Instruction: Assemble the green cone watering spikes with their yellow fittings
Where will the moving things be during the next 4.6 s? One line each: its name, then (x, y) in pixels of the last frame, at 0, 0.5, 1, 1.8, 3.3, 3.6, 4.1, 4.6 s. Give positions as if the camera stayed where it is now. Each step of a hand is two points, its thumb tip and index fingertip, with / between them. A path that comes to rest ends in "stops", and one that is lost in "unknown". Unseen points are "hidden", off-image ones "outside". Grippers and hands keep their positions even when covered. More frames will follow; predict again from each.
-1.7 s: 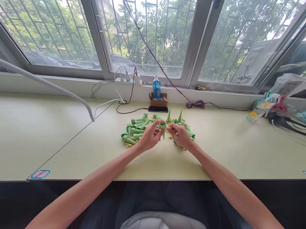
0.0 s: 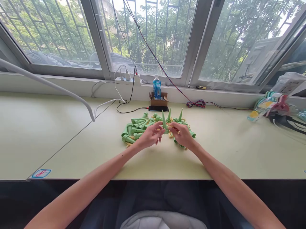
green cone watering spike: (164, 123) (163, 126) (163, 126) (163, 128) (164, 131) (164, 129) (164, 125) (164, 125)
left hand: (167, 130)/(168, 125) (166, 130)/(167, 123) (161, 122)/(163, 137) (167, 132)/(164, 129) (164, 126)/(165, 135) (165, 127)/(164, 135) (167, 131)/(167, 129) (161, 122)/(162, 138)

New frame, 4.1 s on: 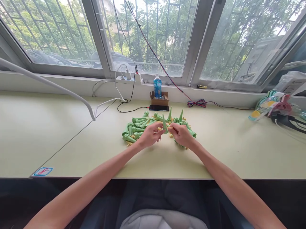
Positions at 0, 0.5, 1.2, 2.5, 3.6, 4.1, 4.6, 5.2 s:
left hand: (167, 130)/(168, 129) (162, 121)/(162, 137) (165, 126)/(166, 135) (167, 128)/(166, 133) (167, 127)/(166, 130) (166, 131)/(168, 125) (166, 131)/(168, 125) (165, 123)/(165, 134)
right hand: (169, 128)/(173, 133) (170, 126)/(172, 131) (170, 128)/(171, 132) (170, 126)/(168, 128) (169, 128)/(168, 130) (169, 128)/(171, 133) (169, 127)/(170, 131) (169, 127)/(168, 130)

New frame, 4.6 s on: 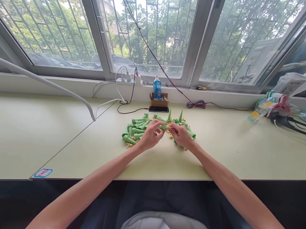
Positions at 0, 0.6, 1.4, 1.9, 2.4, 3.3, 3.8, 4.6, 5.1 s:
green cone watering spike: (164, 127) (164, 128) (163, 128) (164, 125) (163, 127) (165, 125) (164, 129) (168, 135) (165, 131)
left hand: (166, 132)/(167, 126) (164, 124)/(164, 135) (165, 130)/(166, 127) (160, 121)/(164, 137) (162, 122)/(167, 139) (168, 131)/(166, 125) (164, 125)/(165, 142) (168, 134)/(165, 138) (166, 135)/(165, 134)

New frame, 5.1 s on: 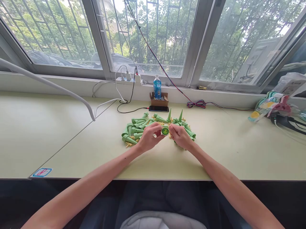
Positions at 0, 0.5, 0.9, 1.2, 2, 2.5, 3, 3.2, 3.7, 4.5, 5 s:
left hand: (166, 135)/(165, 134) (164, 123)/(163, 131) (166, 126)/(167, 136) (168, 131)/(164, 138) (168, 132)/(169, 127) (166, 124)/(166, 137) (168, 130)/(164, 139) (170, 133)/(164, 138) (169, 135)/(165, 134) (165, 124)/(167, 138) (170, 133)/(169, 135)

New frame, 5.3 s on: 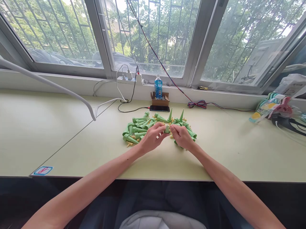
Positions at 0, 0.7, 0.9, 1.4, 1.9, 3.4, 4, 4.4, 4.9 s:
green cone watering spike: (167, 129) (168, 129) (168, 129) (169, 134) (169, 134) (160, 138) stops
left hand: (169, 135)/(168, 135) (167, 125)/(169, 137) (167, 126)/(169, 138) (170, 131)/(166, 135) (172, 133)/(168, 131) (162, 133)/(162, 129) (163, 133)/(162, 131) (161, 126)/(160, 128) (161, 128)/(161, 130)
right hand: (170, 126)/(176, 134) (172, 126)/(177, 132) (171, 126)/(177, 133) (171, 125)/(176, 134) (171, 124)/(176, 134) (175, 121)/(174, 131) (173, 122)/(175, 132) (170, 127)/(172, 132) (169, 135)/(171, 134)

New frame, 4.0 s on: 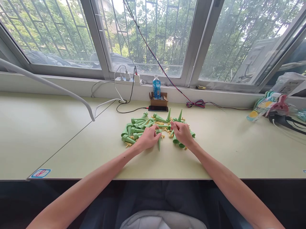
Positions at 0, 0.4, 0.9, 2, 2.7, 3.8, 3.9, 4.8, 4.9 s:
small yellow fitting: hidden hidden (167, 135) (165, 129) (164, 128) (167, 124) stops
left hand: (162, 133)/(160, 131) (159, 126)/(159, 128) (160, 128)/(160, 130) (163, 125)/(161, 129) (164, 126)/(161, 132) (162, 131)/(162, 129) stops
right hand: (171, 122)/(173, 132) (169, 127)/(171, 132) (168, 135)/(170, 134) (167, 130)/(168, 132) (166, 130)/(165, 129) (169, 125)/(168, 127) stops

